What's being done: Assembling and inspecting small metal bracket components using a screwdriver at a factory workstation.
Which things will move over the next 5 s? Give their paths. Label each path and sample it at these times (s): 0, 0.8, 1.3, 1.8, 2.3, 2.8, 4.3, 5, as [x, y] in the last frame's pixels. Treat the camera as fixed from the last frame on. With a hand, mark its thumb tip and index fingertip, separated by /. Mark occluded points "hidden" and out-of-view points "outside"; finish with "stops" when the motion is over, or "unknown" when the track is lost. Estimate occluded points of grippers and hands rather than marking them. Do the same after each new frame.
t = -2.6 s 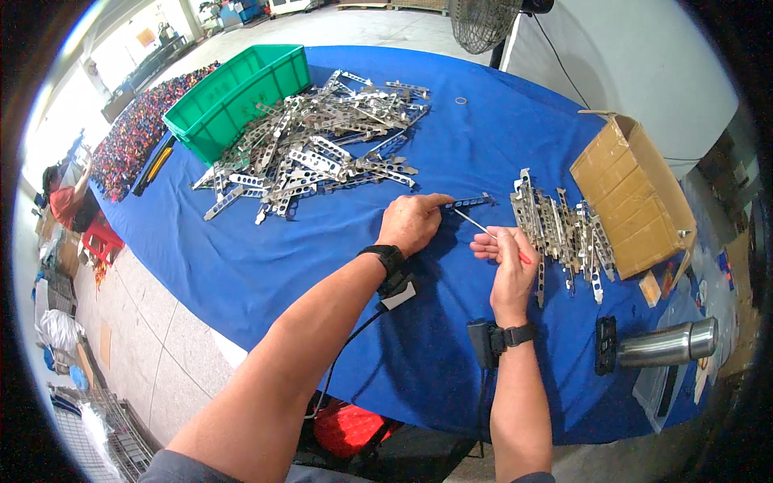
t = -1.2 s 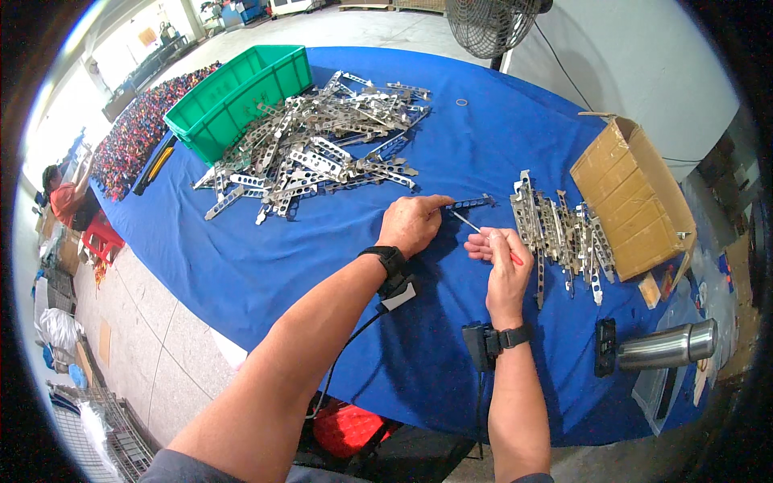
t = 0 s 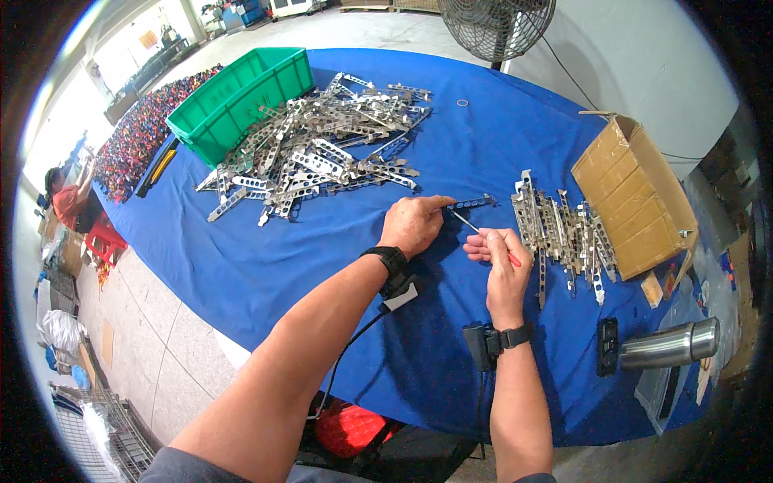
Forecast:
red-handled screwdriver: [486, 237] [559, 256] [543, 249] [504, 240] [508, 240] [509, 238] [504, 232] [503, 233]
perforated metal bracket: [465, 204] [511, 220] [511, 220] hidden hidden hidden hidden hidden
perforated metal bracket: [389, 149] [389, 149] [389, 149] [386, 152] [427, 191] [440, 214] [444, 210] [446, 209]
left hand: [437, 212]/[451, 203] [452, 221]/[450, 212] [441, 210]/[444, 204] [374, 160]/[377, 154] [406, 183]/[409, 185] [422, 210]/[423, 201] [424, 215]/[431, 206] [424, 214]/[435, 204]
right hand: [496, 229]/[479, 232] [568, 235]/[552, 249] [555, 228]/[540, 241] [521, 229]/[504, 244] [523, 226]/[505, 240] [529, 225]/[510, 239] [522, 224]/[501, 229] [522, 225]/[502, 229]

